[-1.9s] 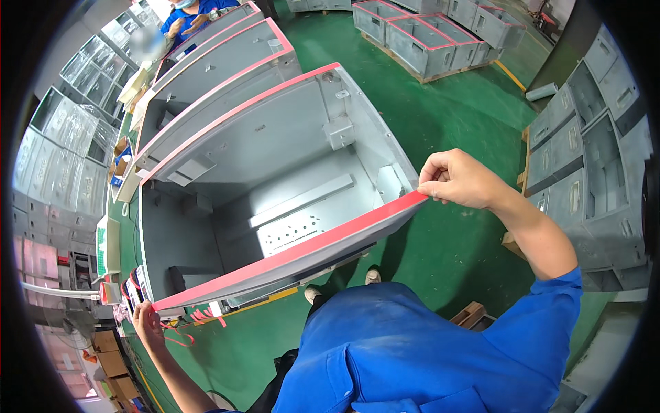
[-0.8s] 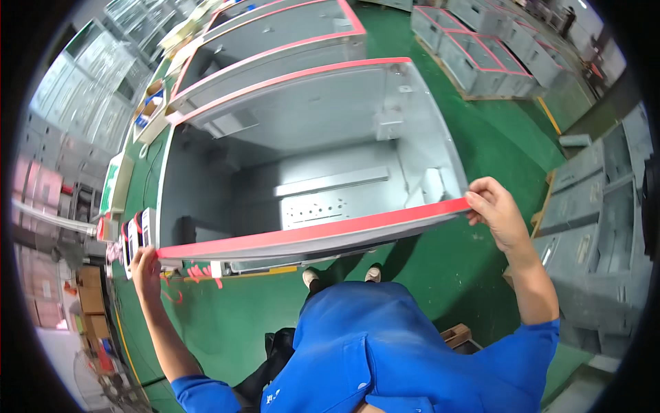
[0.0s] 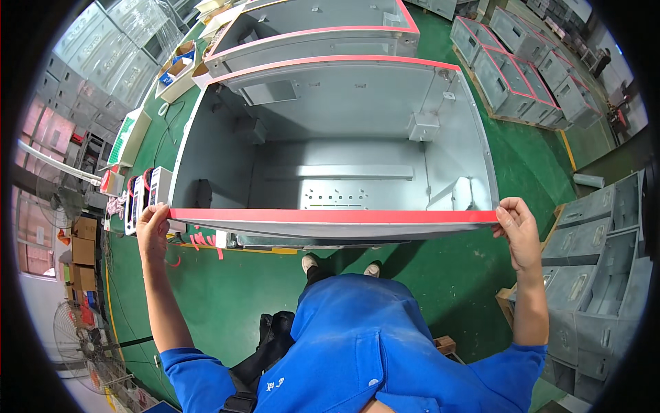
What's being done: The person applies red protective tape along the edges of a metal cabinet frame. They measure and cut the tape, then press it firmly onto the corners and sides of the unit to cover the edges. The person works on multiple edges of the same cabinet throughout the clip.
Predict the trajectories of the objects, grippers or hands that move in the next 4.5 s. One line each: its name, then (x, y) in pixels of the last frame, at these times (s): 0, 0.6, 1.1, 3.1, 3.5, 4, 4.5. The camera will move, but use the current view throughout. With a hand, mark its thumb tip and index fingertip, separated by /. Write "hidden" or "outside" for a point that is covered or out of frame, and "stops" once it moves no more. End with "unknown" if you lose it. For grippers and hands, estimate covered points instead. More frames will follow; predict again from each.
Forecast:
long red tape strip: (332, 216) (301, 218) (275, 216) (264, 211) (261, 213) (329, 281) (329, 281)
left hand: (162, 207)/(160, 210) (167, 207)/(164, 212) (172, 205)/(170, 208) (179, 208)/(176, 215) (181, 208)/(171, 198) (178, 209)/(181, 203) (187, 174)/(200, 163)
right hand: (500, 208)/(499, 206) (396, 248)/(402, 211) (394, 239)/(397, 206) (330, 234)/(314, 208) (322, 233)/(310, 208) (190, 235)/(179, 210) (373, 221)/(406, 204)

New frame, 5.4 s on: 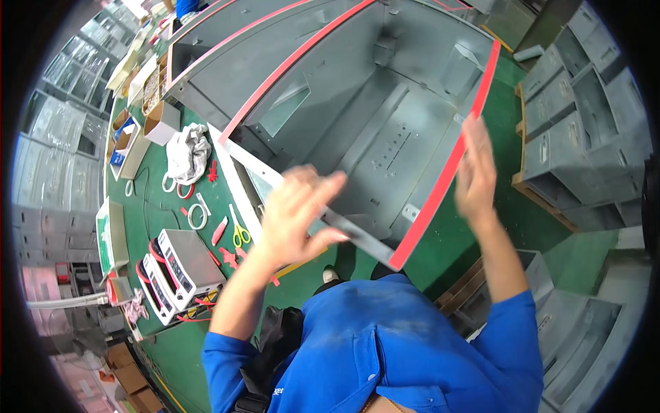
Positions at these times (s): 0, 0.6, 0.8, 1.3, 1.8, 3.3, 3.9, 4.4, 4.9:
grey metal cabinet: (366, 139) (351, 140) (355, 133) (386, 131) (359, 138) stops
short red tape strip: hidden hidden hidden hidden (212, 297) (349, 244) (327, 199) (324, 195) (319, 201)
left hand: (350, 237)/(337, 173) (323, 239)/(296, 214) (323, 251)/(323, 198) (395, 295)/(416, 275) (216, 306)/(214, 305) (239, 284)/(244, 276) (199, 193)/(202, 191) (206, 167)/(207, 171) (207, 165)/(209, 168)
right hand: (463, 157)/(468, 124) (390, 296)/(415, 248) (440, 224)/(454, 172) (497, 43)/(491, 36) (432, 184)/(431, 175) (445, 285)/(444, 273) (430, 263)/(433, 257) (426, 265)/(429, 266) (416, 273)/(421, 272)

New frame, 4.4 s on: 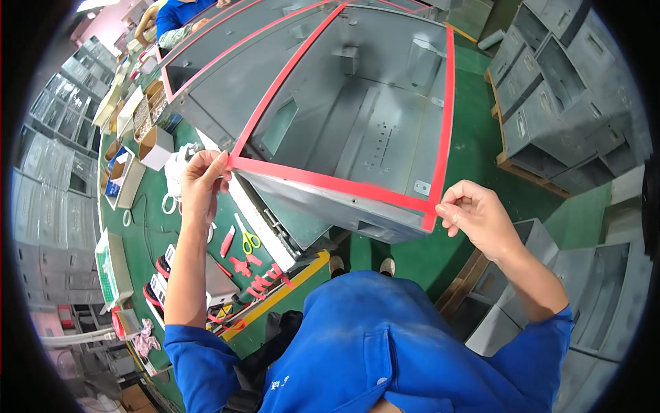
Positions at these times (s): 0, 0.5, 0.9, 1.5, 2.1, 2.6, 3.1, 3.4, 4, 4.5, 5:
short red tape strip: (330, 183) (325, 190) (324, 195) (322, 199) (320, 200) (320, 201) (319, 204) (321, 204) (342, 187) (342, 181) (340, 180)
left hand: (223, 155)/(223, 160) (222, 155)/(223, 159) (223, 156)/(223, 160) (222, 157)/(221, 160) (223, 158)/(221, 160) (223, 158)/(222, 160) (223, 158)/(222, 160) (222, 160)/(221, 161) (233, 155)/(234, 156) (240, 150)/(239, 153) (241, 150)/(242, 156)
right hand: (440, 205)/(443, 208) (433, 214)/(437, 216) (431, 220)/(436, 223) (430, 222)/(434, 222) (429, 222)/(433, 222) (429, 224)/(434, 224) (439, 219)/(442, 211) (435, 224)/(440, 214) (443, 222)/(450, 212) (447, 219)/(454, 210) (447, 220)/(455, 209)

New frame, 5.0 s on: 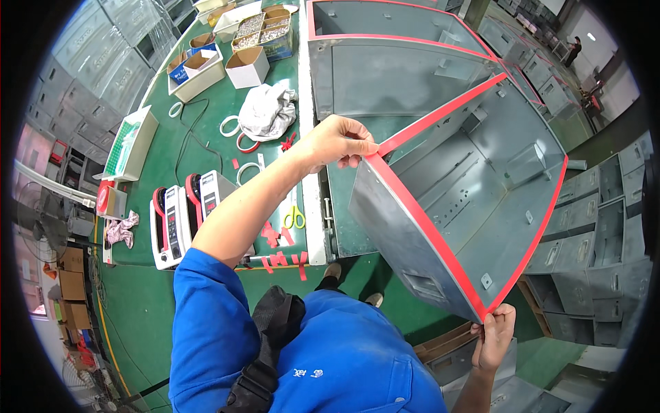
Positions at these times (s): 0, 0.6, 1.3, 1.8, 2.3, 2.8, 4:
short red tape strip: (428, 229) (427, 229) (428, 229) (429, 231) (424, 230) (428, 245) (434, 253)
left hand: (376, 149)/(370, 153) (376, 151)/(370, 153) (377, 150)/(371, 153) (377, 151)/(370, 153) (362, 132)/(368, 137) (356, 138)/(360, 134) (339, 170)/(329, 159)

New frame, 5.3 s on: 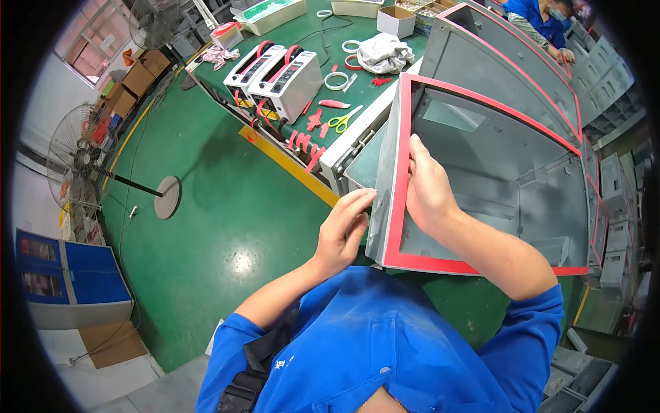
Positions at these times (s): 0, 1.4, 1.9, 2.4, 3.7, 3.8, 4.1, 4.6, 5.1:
left hand: (363, 216)/(372, 193) (387, 133)/(413, 112) (374, 284)/(395, 271) (372, 274)/(375, 251) (377, 271)/(380, 251) stops
right hand: (418, 135)/(388, 138) (519, 253)/(500, 211) (505, 254)/(477, 217) (467, 257)/(463, 232) (415, 255)/(408, 246) (415, 255)/(408, 246) (412, 246)/(405, 238) (412, 239)/(408, 233) (417, 257)/(405, 245)

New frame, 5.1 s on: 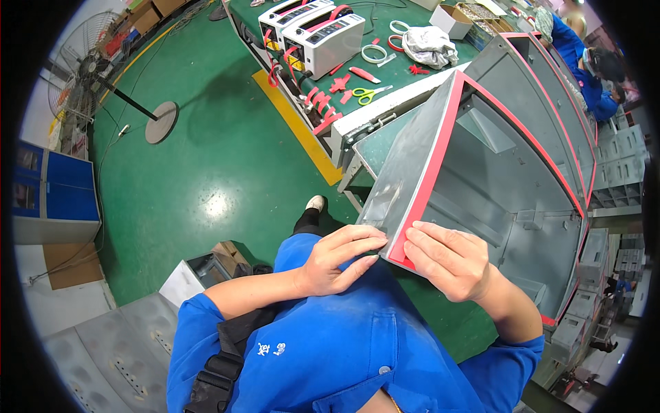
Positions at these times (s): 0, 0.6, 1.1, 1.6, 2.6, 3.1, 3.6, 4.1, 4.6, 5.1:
grey metal cabinet: (476, 201) (476, 202) (474, 203) (474, 204) (475, 201) (477, 203) (488, 204) (494, 194) (510, 211) (500, 152)
right hand: (421, 260)/(416, 244) (420, 248)/(421, 238) (420, 246)/(420, 239) (422, 258)/(417, 244) (420, 261)/(416, 247) (419, 264)/(415, 249) (434, 263)/(423, 245) (430, 200)/(439, 138) (427, 151)/(438, 102) (386, 176)/(400, 112)

